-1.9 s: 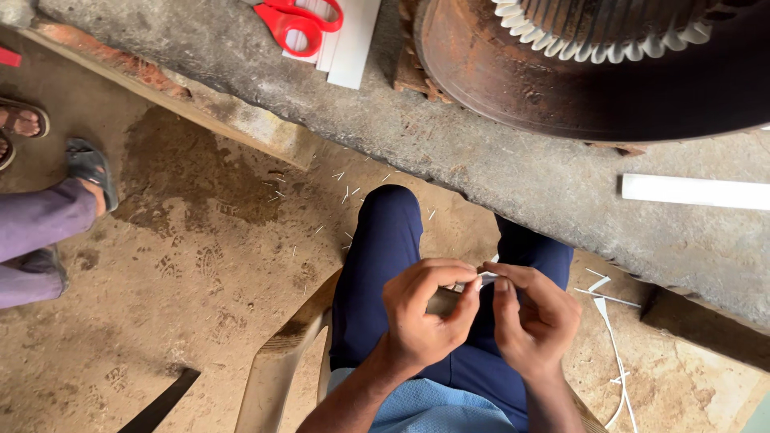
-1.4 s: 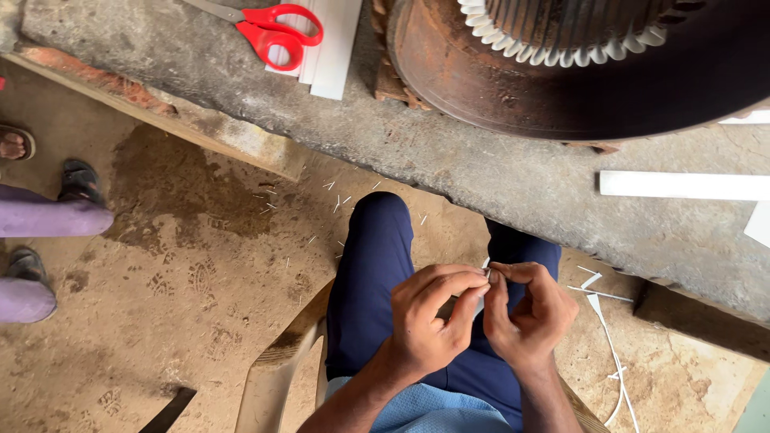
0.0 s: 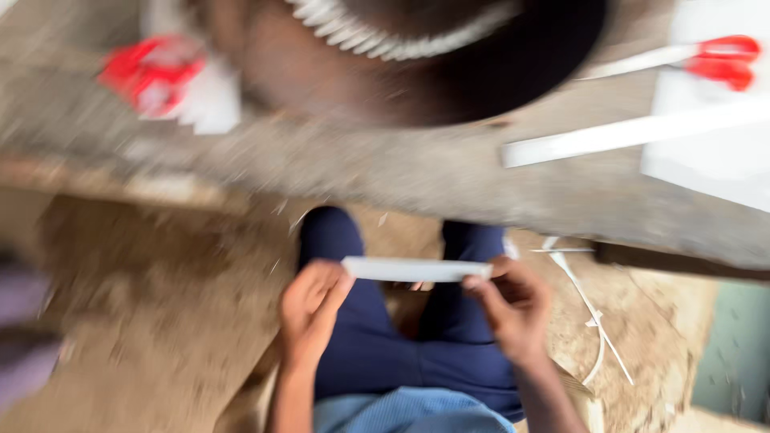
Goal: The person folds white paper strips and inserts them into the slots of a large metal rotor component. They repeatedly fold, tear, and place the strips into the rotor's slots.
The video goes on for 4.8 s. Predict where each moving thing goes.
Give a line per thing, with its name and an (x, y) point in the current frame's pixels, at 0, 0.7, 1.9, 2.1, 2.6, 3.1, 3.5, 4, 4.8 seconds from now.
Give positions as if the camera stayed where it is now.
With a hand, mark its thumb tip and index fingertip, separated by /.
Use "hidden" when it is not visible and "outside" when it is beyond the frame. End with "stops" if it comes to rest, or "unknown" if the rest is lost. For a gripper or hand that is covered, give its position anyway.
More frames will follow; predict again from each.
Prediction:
white paper strip: (416, 269) (416, 299) (435, 299) (433, 302) (423, 298) (426, 275) (428, 282) (436, 288) (416, 146)
steel ruler: (638, 132) (638, 132) (638, 132) (638, 132) (638, 132) (638, 132) (638, 132) (638, 132) (707, 109)
left hand: (349, 274)/(348, 267) (431, 289)/(430, 279) (408, 303)/(406, 292) (402, 305)/(403, 301) (399, 296)/(387, 257) (401, 310)/(377, 252) (402, 296)/(385, 239) (447, 246)/(450, 228) (475, 201)/(477, 183)
right hand: (468, 273)/(475, 274) (448, 276)/(453, 274) (421, 318)/(432, 279) (416, 319)/(425, 289) (415, 299)/(433, 280) (429, 278)/(440, 263) (430, 285)/(442, 277) (466, 247)/(479, 247) (528, 158)/(530, 138)

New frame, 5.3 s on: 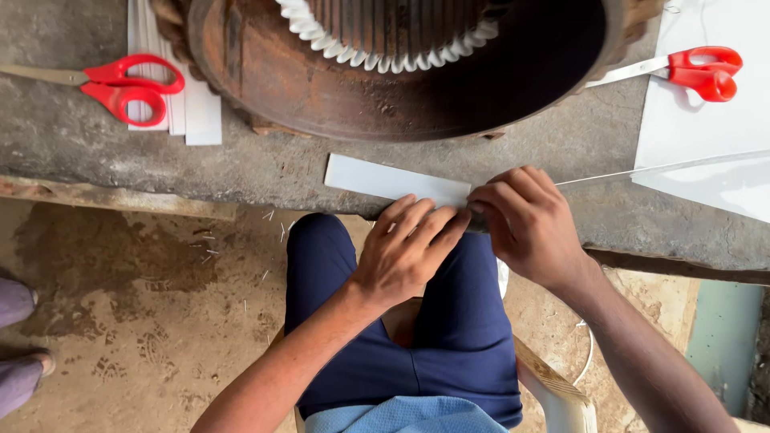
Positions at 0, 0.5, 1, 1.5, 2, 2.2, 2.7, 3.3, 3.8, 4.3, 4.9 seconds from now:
white paper strip: (398, 183) (399, 187) (401, 194) (400, 191) (401, 188) (399, 190) (403, 201) (390, 328) (391, 339) (414, 389) (447, 265)
steel ruler: (632, 172) (599, 175) (598, 176) (573, 173) (578, 170) (579, 169) (538, 168) (493, 167) stops
left hand: (450, 234)/(463, 213) (446, 237)/(460, 212) (448, 223)/(452, 207) (448, 218)/(450, 205) (450, 214)/(453, 202) (449, 216)/(456, 203) (450, 237)/(458, 223) (402, 321)/(392, 309) (386, 303)/(377, 277) (386, 342)/(384, 332) (408, 290)/(413, 256)
right hand: (485, 204)/(478, 201) (487, 197)/(473, 192) (496, 201)/(478, 198) (498, 204)/(477, 203) (505, 204)/(479, 202) (500, 204)/(484, 204) (500, 191)/(489, 192) (440, 301)/(435, 287) (419, 294)/(421, 291) (422, 340)/(393, 320) (448, 285)/(447, 260)

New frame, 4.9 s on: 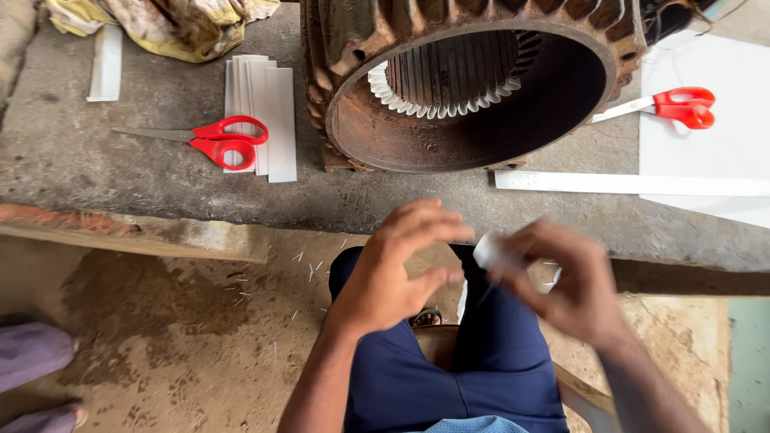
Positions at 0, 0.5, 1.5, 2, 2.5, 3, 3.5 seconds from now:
white paper strip: (493, 255) (511, 132) (539, 125) hidden hidden hidden hidden
left hand: (465, 274)/(470, 244) (483, 202)/(487, 183) (464, 209)/(465, 189) (465, 211)/(468, 192) (469, 210)/(469, 191) stops
right hand: (495, 271)/(493, 250) (508, 136)/(513, 119) (535, 119)/(529, 123) (523, 122)/(526, 140) (512, 124)/(516, 140) stops

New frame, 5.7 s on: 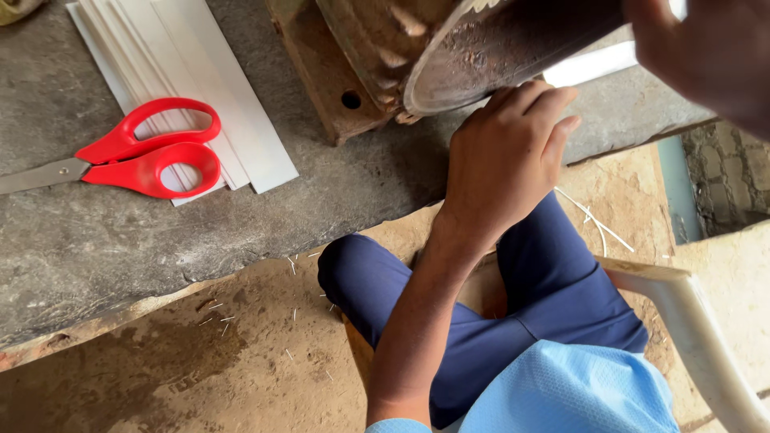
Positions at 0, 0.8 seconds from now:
right hand: (648, 0)/(661, 0) outside

